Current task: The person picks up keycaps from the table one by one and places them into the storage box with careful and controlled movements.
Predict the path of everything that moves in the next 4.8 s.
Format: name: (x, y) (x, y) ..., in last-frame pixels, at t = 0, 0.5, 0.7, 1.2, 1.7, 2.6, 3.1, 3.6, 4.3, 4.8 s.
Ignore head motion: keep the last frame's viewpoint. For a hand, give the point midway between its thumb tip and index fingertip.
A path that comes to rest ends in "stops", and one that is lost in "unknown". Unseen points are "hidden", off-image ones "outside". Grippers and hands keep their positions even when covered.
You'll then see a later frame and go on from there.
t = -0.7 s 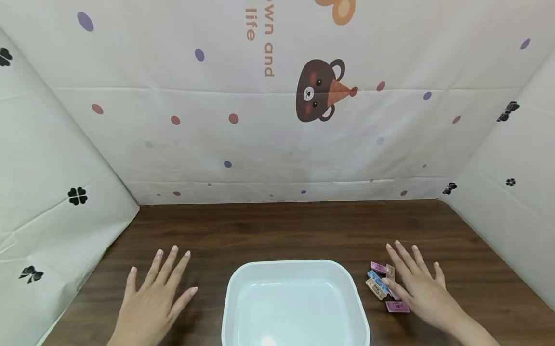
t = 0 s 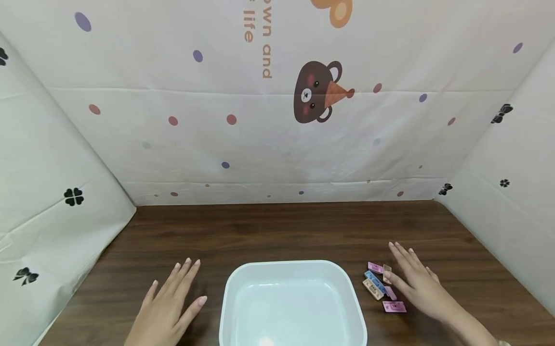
tan rectangular keycap: (387, 271) (387, 271) (387, 271) (387, 271) (387, 271) (388, 278) (388, 279) (389, 282) (388, 277) (367, 273)
left hand: (203, 282) (209, 286) (213, 288) (224, 296) (231, 300) (233, 307) stops
right hand: (390, 259) (391, 255) (393, 254) (391, 258) (387, 265) (389, 276) (391, 281) (392, 284) (393, 284) (371, 278)

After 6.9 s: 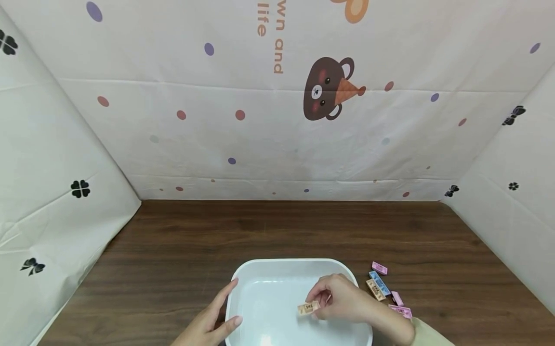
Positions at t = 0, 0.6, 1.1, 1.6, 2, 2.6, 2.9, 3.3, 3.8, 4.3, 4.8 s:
tan rectangular keycap: (309, 308) (308, 321) stops
right hand: (313, 315) (312, 315) (317, 303) (332, 287) (345, 277) (370, 263) (380, 259) (384, 256) (386, 256) (386, 259) (385, 264)

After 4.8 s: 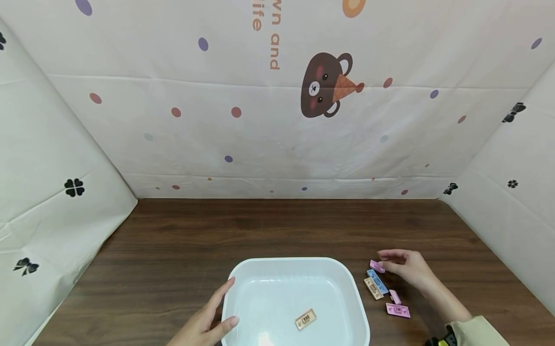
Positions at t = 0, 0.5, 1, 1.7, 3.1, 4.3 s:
pink printed keycap: (377, 266) (377, 266) (377, 267) (377, 266) (361, 266) (338, 279)
right hand: (383, 263) (380, 266) (381, 270) (380, 271) (365, 269) (340, 284)

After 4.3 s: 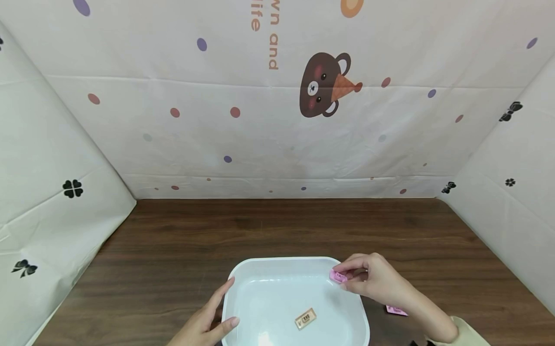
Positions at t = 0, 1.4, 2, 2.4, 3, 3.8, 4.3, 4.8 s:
pink printed keycap: (338, 278) (314, 291) (310, 300) stops
right hand: (340, 283) (314, 297) (314, 297) (317, 292) (324, 280) (341, 267) (359, 262) (372, 261)

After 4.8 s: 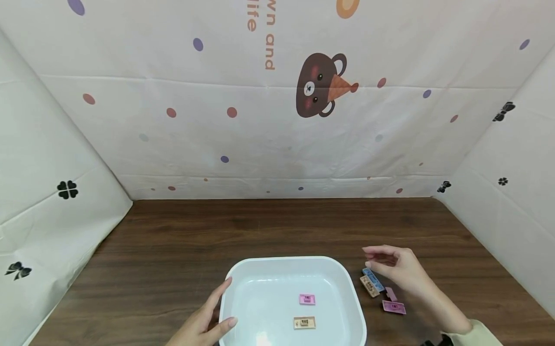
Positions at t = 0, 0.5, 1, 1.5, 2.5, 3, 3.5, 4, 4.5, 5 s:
small light pink keycap: (390, 294) (390, 294) (390, 294) (390, 294) (390, 294) (390, 293) (388, 293) (388, 293) (387, 286) (373, 278)
right hand: (368, 260) (377, 263) (381, 268) (388, 273) (394, 286) (393, 291) (392, 298) (394, 299) (389, 290) (377, 281)

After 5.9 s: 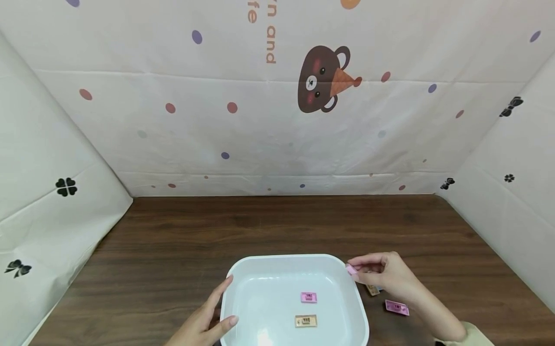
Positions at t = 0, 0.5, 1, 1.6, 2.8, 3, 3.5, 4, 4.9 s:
small light pink keycap: (351, 270) (340, 273) (328, 280) (315, 288) (306, 304) stops
right hand: (354, 272) (343, 275) (331, 286) (318, 294) (310, 306) (310, 304) (311, 295) (318, 291) (333, 276)

